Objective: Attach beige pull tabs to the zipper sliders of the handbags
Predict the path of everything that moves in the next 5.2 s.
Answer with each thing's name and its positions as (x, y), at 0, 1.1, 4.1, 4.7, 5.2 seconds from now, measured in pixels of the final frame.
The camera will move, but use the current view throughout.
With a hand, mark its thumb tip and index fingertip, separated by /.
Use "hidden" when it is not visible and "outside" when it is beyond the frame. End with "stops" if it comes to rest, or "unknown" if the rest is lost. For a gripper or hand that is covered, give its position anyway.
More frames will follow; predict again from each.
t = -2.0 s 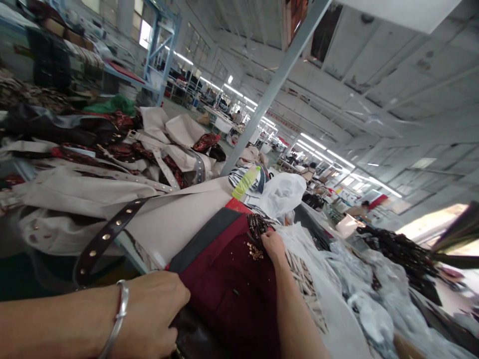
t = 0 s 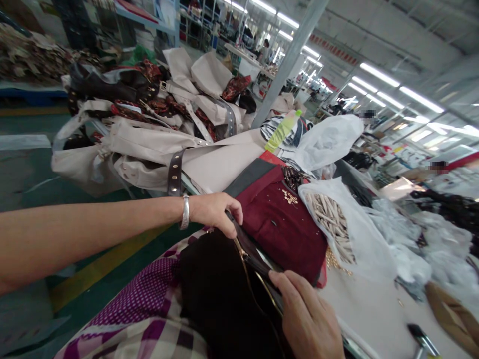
dark brown handbag with studded strap: (228, 299) (266, 275) (260, 257) (244, 270) (216, 311)
left hand: (233, 238)/(237, 226) (278, 261)/(292, 240) (263, 184)/(266, 187) (258, 228)/(247, 217) (229, 263)/(232, 245)
right hand: (292, 292)/(274, 276) (289, 237)/(286, 243) (333, 262)/(325, 262) (322, 243)/(319, 253) (235, 256)/(239, 246)

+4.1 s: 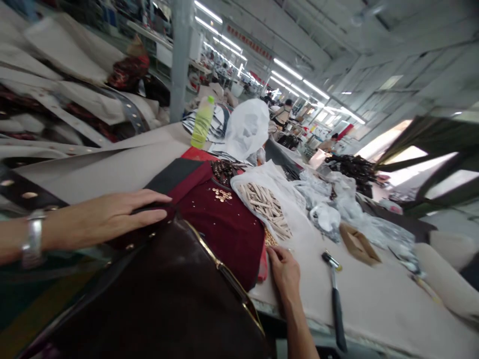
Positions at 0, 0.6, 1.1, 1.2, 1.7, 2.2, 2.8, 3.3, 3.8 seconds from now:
dark brown handbag with studded strap: (165, 304) outside hidden hidden hidden hidden outside outside (197, 342)
left hand: (156, 199)/(173, 198) (64, 314)/(90, 276) unknown
right hand: (271, 249)/(268, 249) (240, 248)/(246, 255) unknown

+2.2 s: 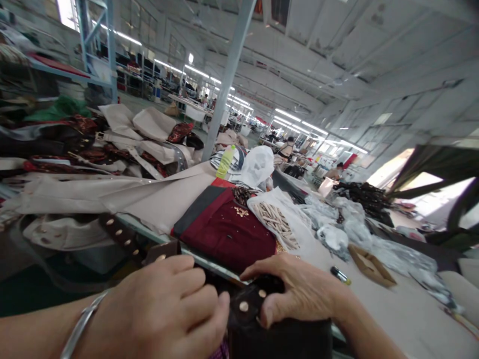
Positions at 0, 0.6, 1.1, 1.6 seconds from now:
dark brown handbag with studded strap: (273, 329) (253, 326) (242, 317) (232, 309)
left hand: (214, 313)/(228, 312) (224, 338)/(224, 312) unknown
right hand: (247, 321)/(239, 285) (259, 356)/(256, 316) (243, 214)/(245, 216) (239, 215)/(243, 219)

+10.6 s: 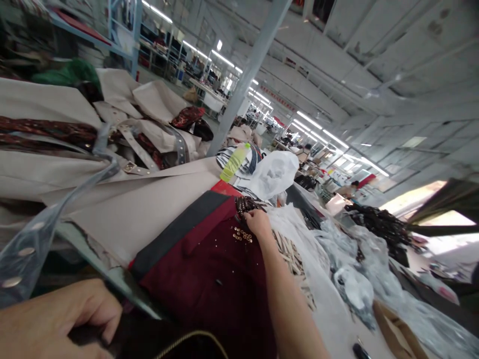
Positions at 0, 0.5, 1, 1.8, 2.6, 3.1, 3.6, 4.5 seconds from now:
dark leather pull tab: hidden hidden (217, 272) outside outside outside outside (235, 305)
right hand: (243, 214)/(247, 216) (246, 215)/(249, 220) (211, 284)/(219, 276) unknown

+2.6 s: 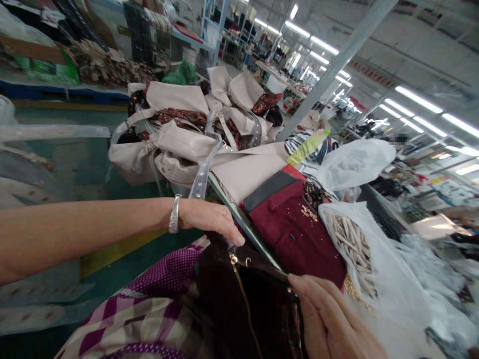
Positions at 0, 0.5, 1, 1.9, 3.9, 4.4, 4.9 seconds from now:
dark brown handbag with plastic-wrapped strap: (247, 309) (239, 299) (251, 296) (277, 293) (275, 292) (275, 279) (275, 266)
dark leather pull tab: (271, 274) (260, 266) (288, 295) (302, 254) (311, 272) stops
left hand: (241, 247)/(225, 249) (235, 258)/(224, 252) (235, 235)/(221, 233) (291, 268)/(303, 254) (283, 264)/(302, 260) unknown
right hand: (309, 301)/(291, 282) (295, 291)/(271, 273) (312, 325)/(299, 320) (301, 251)/(296, 250) unknown

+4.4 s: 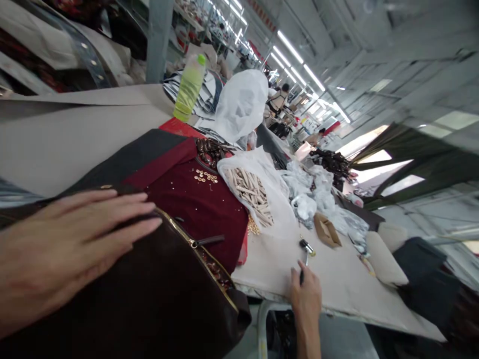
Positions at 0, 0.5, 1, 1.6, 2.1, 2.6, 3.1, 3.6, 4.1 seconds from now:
dark brown handbag with plastic-wrapped strap: (138, 311) (124, 301) hidden hidden hidden hidden outside outside (157, 325)
right hand: (292, 268)/(294, 261) (249, 234)/(245, 234) (176, 247)/(190, 259) unknown

